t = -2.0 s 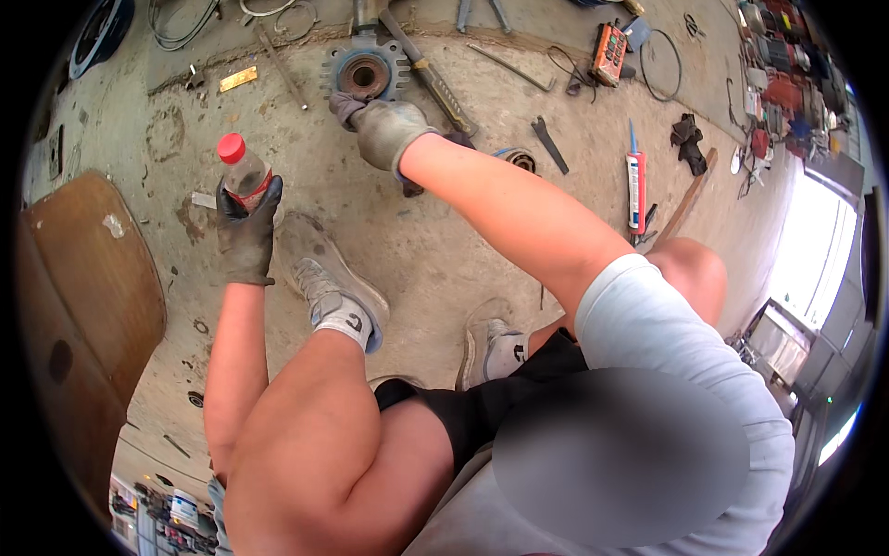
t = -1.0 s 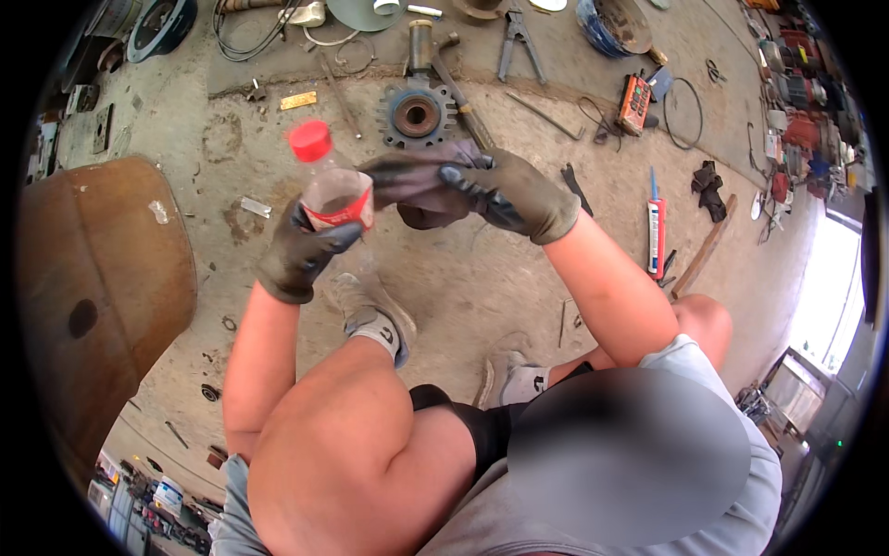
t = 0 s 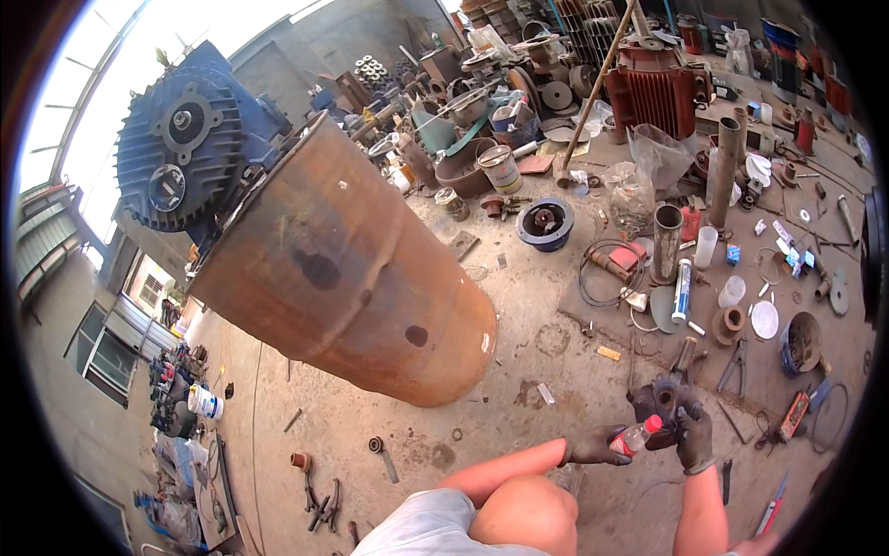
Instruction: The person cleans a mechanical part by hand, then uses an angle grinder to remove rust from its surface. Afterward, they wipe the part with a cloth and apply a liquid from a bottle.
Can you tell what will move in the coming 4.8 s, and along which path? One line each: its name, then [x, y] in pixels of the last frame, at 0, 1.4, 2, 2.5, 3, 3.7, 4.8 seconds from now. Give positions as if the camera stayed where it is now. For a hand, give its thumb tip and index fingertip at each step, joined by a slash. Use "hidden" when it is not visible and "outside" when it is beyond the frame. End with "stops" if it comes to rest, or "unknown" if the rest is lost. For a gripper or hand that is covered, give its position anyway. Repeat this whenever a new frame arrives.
clear plastic bottle with red cap and label: [632, 439] [620, 411] [594, 411] [578, 414] [574, 413] [580, 412] [601, 419]
dark purple-gray cloth: [657, 409] [647, 443] [641, 438] [647, 435] [640, 442] [645, 450] [667, 451]
left hand: [627, 462]/[637, 441] [631, 417]/[620, 416] [604, 419]/[599, 407] [587, 422]/[583, 410] [583, 419]/[581, 406] [588, 421]/[585, 407] [608, 430]/[608, 413]
right hand: [680, 413]/[677, 394] [662, 444]/[658, 438] [643, 421]/[643, 415] [631, 425]/[642, 410] [643, 430]/[645, 415] [661, 433]/[648, 420] [692, 411]/[695, 403]

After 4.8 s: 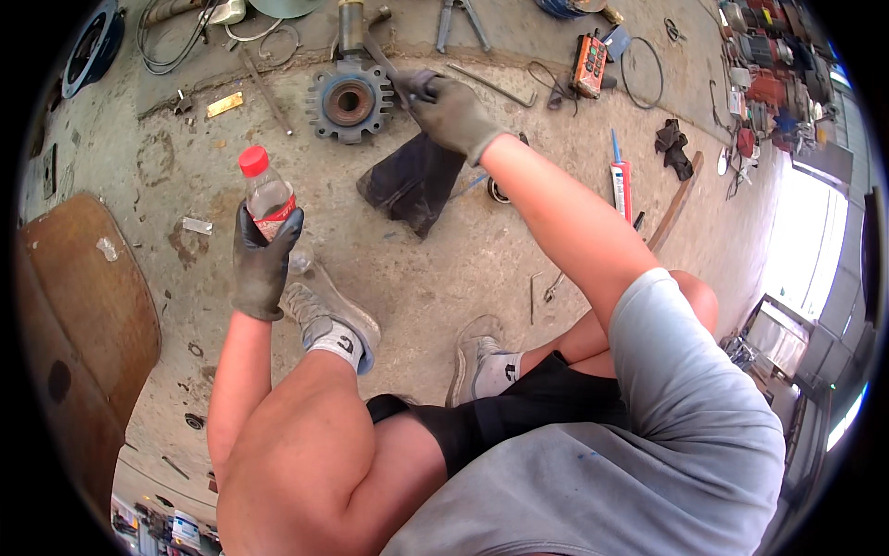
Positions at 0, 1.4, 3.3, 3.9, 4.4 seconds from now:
clear plastic bottle with red cap and label: [272, 208] [264, 229] hidden hidden hidden
dark purple-gray cloth: [414, 170] [413, 165] [638, 253] hidden hidden
left hand: [294, 215]/[276, 189] [282, 234]/[263, 208] unknown
right hand: [415, 97]/[412, 84] [404, 114]/[386, 92] [669, 261]/[670, 265] unknown

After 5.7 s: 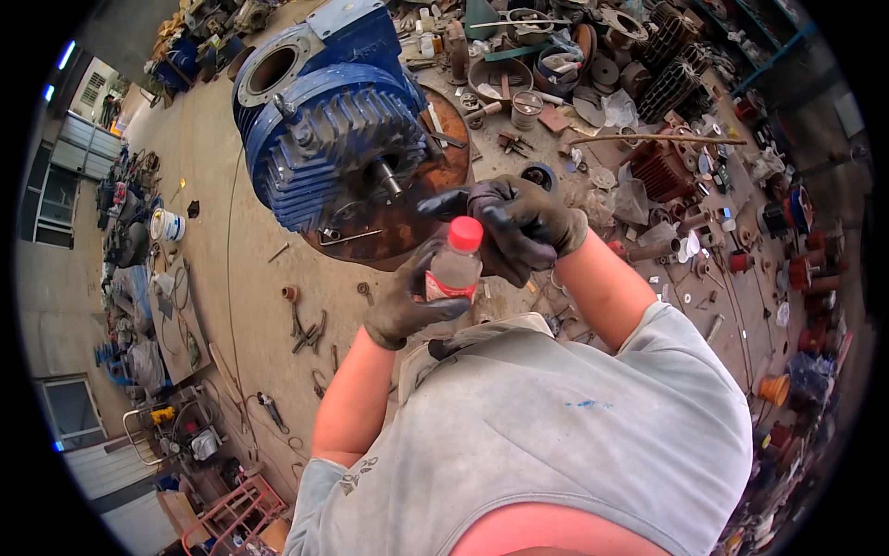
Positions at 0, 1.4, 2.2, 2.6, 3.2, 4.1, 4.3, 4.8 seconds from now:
clear plastic bottle with red cap and label: [453, 275] [329, 291] [356, 310] [362, 291] [418, 315] [367, 333] stops
dark purple-gray cloth: [500, 234] [422, 269] [437, 304] [433, 305] [447, 245] [424, 250] stops
left hand: [458, 303]/[452, 246] [294, 322]/[325, 249] [341, 320]/[367, 277] [356, 299]/[375, 263] [439, 333]/[420, 306] [372, 330]/[381, 324] [368, 330]/[385, 329] [364, 329]/[376, 328]
right hand: [501, 214]/[466, 239] [480, 206]/[473, 196] [449, 299]/[440, 299] [450, 280]/[441, 295] [444, 247]/[416, 224] [424, 274]/[394, 246] [425, 272]/[396, 242] [430, 275]/[399, 249]

